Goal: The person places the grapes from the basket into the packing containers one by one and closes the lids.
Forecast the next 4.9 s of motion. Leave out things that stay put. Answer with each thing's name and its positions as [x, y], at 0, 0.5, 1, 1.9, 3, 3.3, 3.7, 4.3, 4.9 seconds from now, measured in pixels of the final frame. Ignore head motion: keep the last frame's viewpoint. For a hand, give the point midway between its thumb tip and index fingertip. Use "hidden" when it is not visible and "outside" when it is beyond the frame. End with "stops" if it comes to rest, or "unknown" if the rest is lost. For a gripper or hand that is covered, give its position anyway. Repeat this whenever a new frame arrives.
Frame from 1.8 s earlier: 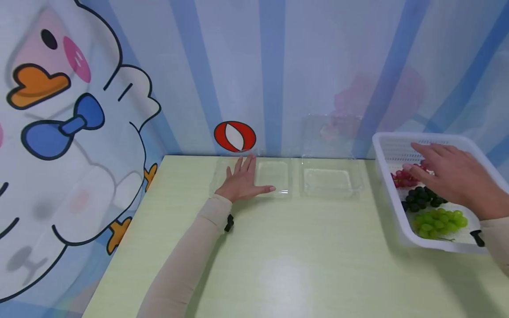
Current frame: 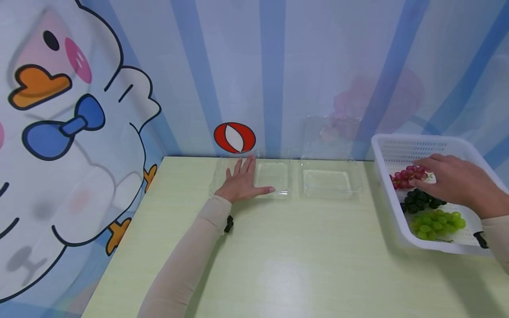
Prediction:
right hand: [402, 175] [400, 180] [400, 183] [402, 186] [402, 190] [401, 191] [400, 193] stops

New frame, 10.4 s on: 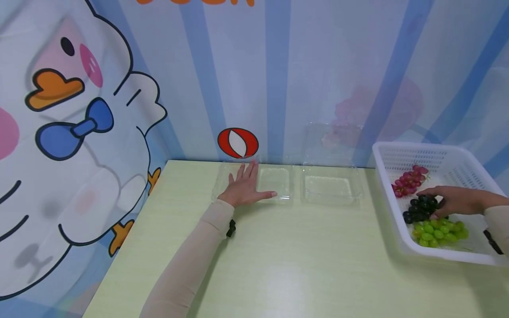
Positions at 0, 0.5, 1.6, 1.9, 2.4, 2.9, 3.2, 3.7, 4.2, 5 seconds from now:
bunch of black grapes: [424, 208] [423, 209] [422, 208] [423, 207] [422, 203] [424, 200] [427, 196] [430, 188] [433, 185] [437, 180]
right hand: [409, 204] [410, 203] [405, 205] [408, 204] [408, 200] [411, 195] [416, 192] [421, 186] [425, 185] [434, 181]

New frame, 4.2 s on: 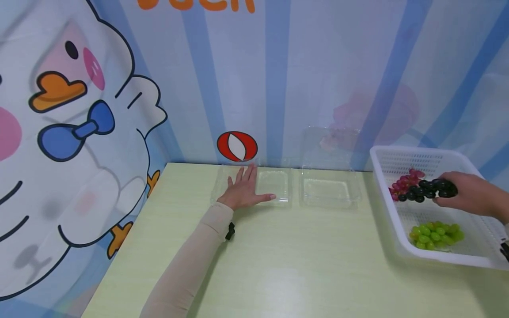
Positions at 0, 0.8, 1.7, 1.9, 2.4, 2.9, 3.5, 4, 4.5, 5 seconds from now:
bunch of black grapes: [429, 189] [433, 184] [430, 177] [430, 176] [431, 170] [432, 166] [432, 165] [430, 164] [426, 164] [421, 164]
right hand: [422, 188] [430, 184] [426, 178] [424, 177] [424, 173] [425, 169] [424, 167] [422, 167] [418, 168] [413, 167]

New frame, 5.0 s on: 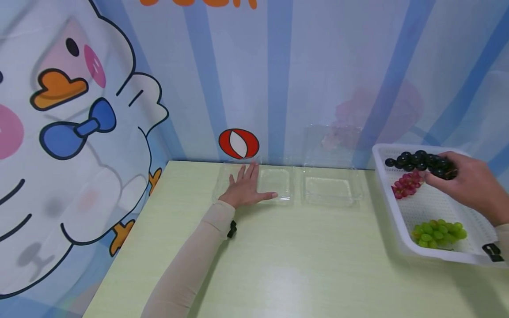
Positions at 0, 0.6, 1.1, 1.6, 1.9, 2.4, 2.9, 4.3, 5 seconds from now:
bunch of black grapes: [424, 163] [416, 162] [407, 162] [399, 161] [394, 162] [386, 158] [377, 158] [356, 160] [346, 159]
right hand: [416, 165] [408, 165] [399, 165] [390, 166] [387, 164] [378, 163] [369, 162] [350, 162] [341, 160]

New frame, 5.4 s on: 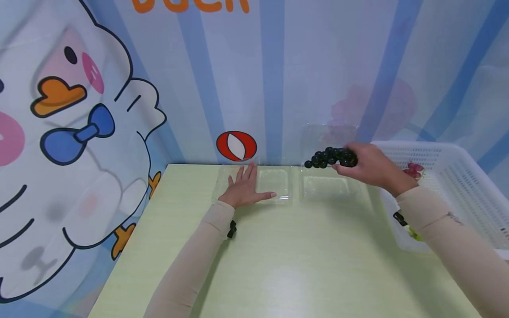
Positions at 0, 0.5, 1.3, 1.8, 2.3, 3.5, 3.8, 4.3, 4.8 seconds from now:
bunch of black grapes: [333, 158] [320, 158] [305, 162] [298, 164] [288, 171] [278, 180] [277, 182] [275, 182] [272, 182]
right hand: [330, 159] [319, 159] [304, 161] [299, 166] [291, 174] [282, 182] [280, 182] [277, 183] [275, 182]

